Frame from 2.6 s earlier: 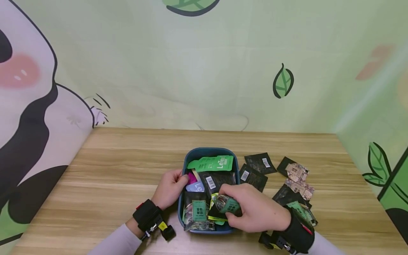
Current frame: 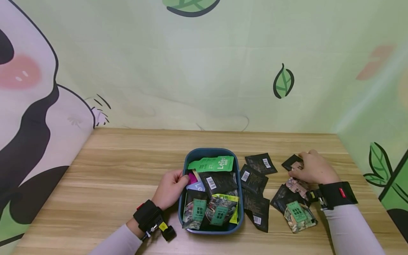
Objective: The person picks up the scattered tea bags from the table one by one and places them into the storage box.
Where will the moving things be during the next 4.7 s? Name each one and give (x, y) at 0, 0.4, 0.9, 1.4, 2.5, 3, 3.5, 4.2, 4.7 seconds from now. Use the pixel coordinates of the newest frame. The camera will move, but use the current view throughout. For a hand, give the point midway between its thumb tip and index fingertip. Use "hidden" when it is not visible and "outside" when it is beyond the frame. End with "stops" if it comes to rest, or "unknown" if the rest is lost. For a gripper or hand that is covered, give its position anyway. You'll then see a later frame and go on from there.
black tea bag with pink label: (294, 164) (294, 162) (297, 162) (283, 153) (213, 164) (210, 170) stops
black tea bag with barcode: (261, 164) (261, 164) (261, 164) (261, 164) (261, 164) (261, 164) (257, 162) (252, 159) (252, 159)
right hand: (285, 161) (286, 161) (288, 162) (276, 156) (209, 161) (203, 157) (226, 145) (249, 152) (248, 157)

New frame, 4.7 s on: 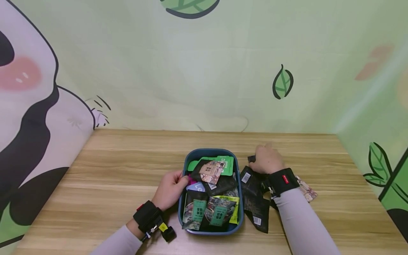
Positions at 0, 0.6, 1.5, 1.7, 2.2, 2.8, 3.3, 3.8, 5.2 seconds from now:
black tea bag with barcode: (252, 159) (255, 153) (222, 160) (217, 165) (202, 174) stops
black tea bag with barcode: (252, 181) (252, 181) (252, 181) (252, 181) (252, 181) (252, 181) (252, 181) (252, 179) (250, 163)
right hand: (248, 157) (250, 153) (214, 149) (209, 153) (203, 148) (220, 148) (240, 161) (244, 172) (245, 160)

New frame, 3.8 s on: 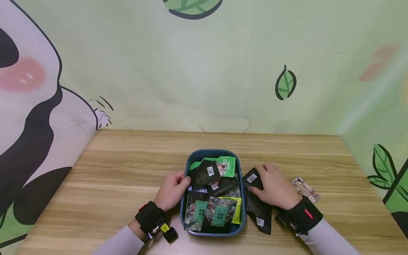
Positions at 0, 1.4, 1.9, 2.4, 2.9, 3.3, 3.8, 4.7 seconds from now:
black tea bag with barcode: (254, 180) (253, 164) (225, 161) (208, 181) stops
right hand: (246, 173) (247, 161) (221, 157) (208, 157) (218, 158) (244, 171) (245, 201) (255, 215)

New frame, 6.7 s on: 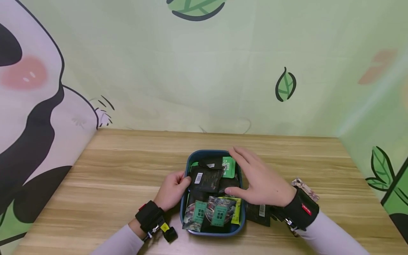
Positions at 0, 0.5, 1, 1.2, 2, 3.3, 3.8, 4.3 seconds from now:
black tea bag with barcode: (258, 213) (258, 213) (256, 212) (255, 213) (259, 196) (223, 159) stops
right hand: (224, 166) (244, 189) (242, 204) (244, 205) (255, 191) (218, 155) (251, 171) (273, 196)

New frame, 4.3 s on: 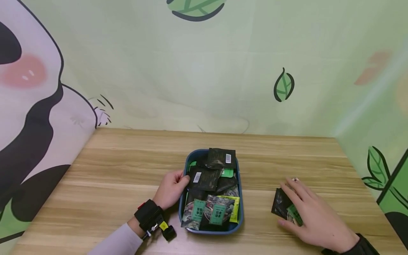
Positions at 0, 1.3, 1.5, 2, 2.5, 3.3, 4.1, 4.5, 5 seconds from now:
black tea bag with green label and beige print: (294, 212) (286, 207) (278, 195) (242, 171) (215, 177) (220, 180) stops
black tea bag with pink label: (296, 181) (296, 181) (296, 181) (296, 181) (296, 181) hidden (290, 192) (289, 191) (285, 185)
right hand: (271, 195) (279, 205) (273, 195) (243, 171) (215, 173) (240, 179) (277, 182) (280, 182) (277, 175)

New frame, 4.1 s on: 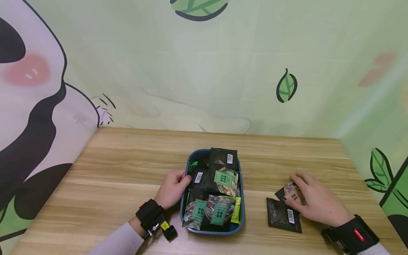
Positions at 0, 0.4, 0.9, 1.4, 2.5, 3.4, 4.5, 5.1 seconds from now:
black tea bag with pink label: (291, 193) (291, 192) (287, 186) (267, 171) (225, 210) stops
black tea bag with barcode: (284, 215) (284, 215) (284, 215) (284, 215) (284, 215) (284, 215) (282, 212) (280, 195)
right hand: (278, 183) (282, 183) (278, 176) (260, 157) unknown

